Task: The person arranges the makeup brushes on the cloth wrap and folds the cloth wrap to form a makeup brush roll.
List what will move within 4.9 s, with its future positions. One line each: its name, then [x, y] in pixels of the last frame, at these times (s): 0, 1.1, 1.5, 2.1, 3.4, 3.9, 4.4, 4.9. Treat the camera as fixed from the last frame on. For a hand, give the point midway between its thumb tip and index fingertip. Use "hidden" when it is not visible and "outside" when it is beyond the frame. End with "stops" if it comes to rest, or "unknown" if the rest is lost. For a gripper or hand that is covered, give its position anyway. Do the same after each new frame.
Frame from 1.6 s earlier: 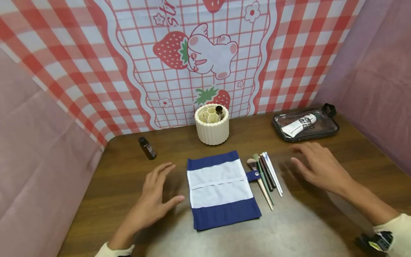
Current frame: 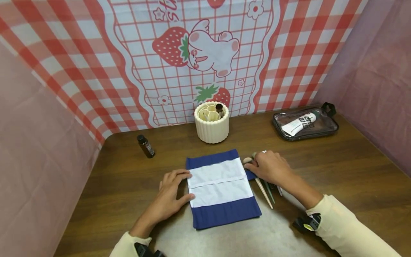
cream-handled makeup brush: [259, 183] [259, 163] [263, 154] [253, 149] [209, 152] [199, 157] [198, 167] [197, 175]
right hand: [251, 167] [252, 146] [257, 133] [250, 136] [209, 139] [199, 146] [196, 153] [194, 157]

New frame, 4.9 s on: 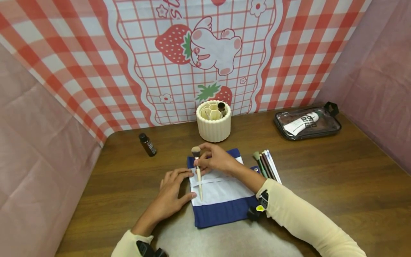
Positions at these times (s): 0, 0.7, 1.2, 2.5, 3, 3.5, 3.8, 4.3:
cream-handled makeup brush: [198, 173] [199, 185] [201, 191] stops
green makeup brush: [263, 171] [263, 171] [263, 171] [267, 178] [267, 177] [261, 163] [261, 158] [258, 147]
right hand: [196, 155] [195, 168] [196, 176] [255, 157] [255, 156] [252, 139] [255, 136] [255, 133]

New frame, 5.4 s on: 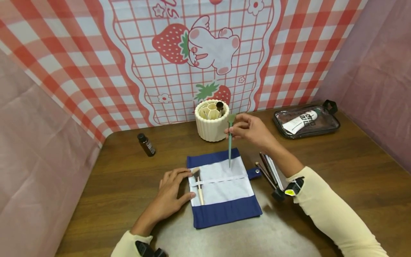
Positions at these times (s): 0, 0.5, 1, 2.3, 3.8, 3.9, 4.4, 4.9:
green makeup brush: [230, 141] [216, 147] [210, 153] [212, 175] [213, 187] stops
dark brown makeup brush: [267, 177] [267, 177] [267, 177] [267, 177] [267, 177] [267, 177] [267, 177] [273, 183]
right hand: [230, 126] [215, 131] [209, 138] [208, 156] [215, 156] [220, 152] [252, 155] [259, 167]

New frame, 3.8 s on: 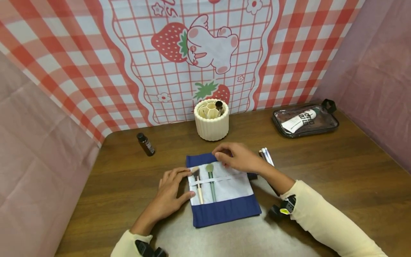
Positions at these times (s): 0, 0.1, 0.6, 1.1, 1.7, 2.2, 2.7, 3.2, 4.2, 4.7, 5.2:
dark brown makeup brush: [267, 178] [267, 178] [267, 178] [270, 179] [266, 174] [257, 155] [242, 147] [221, 154] [218, 164] [218, 168] [220, 177]
right hand: [214, 155] [219, 150] [251, 154] [258, 166] [258, 159] [253, 141] [240, 136] [220, 142] [215, 150] [215, 154] [216, 162]

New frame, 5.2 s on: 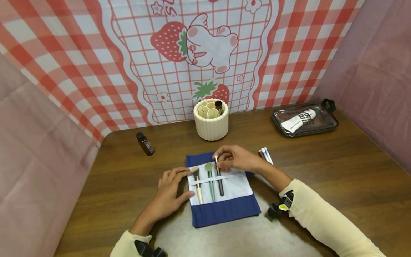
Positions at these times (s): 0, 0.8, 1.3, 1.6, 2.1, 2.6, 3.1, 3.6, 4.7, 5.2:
dark brown makeup brush: [219, 176] [222, 188] stops
dark brown makeup brush: [262, 155] [262, 155] [262, 155] [262, 155] [268, 169] [264, 168] [258, 159] [249, 144] [225, 156] [225, 164]
right hand: [215, 161] [218, 171] [225, 161] [244, 148] [261, 153] [257, 159] [251, 147] [244, 133] [223, 142] [222, 149]

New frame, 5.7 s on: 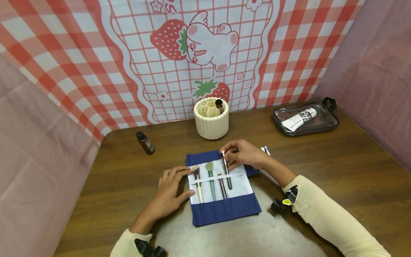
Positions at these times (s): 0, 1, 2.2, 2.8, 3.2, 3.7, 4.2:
dark brown makeup brush: [227, 170] [231, 186] stops
white makeup brush: [274, 172] [274, 172] [273, 169] [267, 169] [264, 166] [257, 144] [240, 140]
right hand: [222, 155] [226, 170] [267, 151] [262, 158] [260, 154] [253, 130] [239, 126]

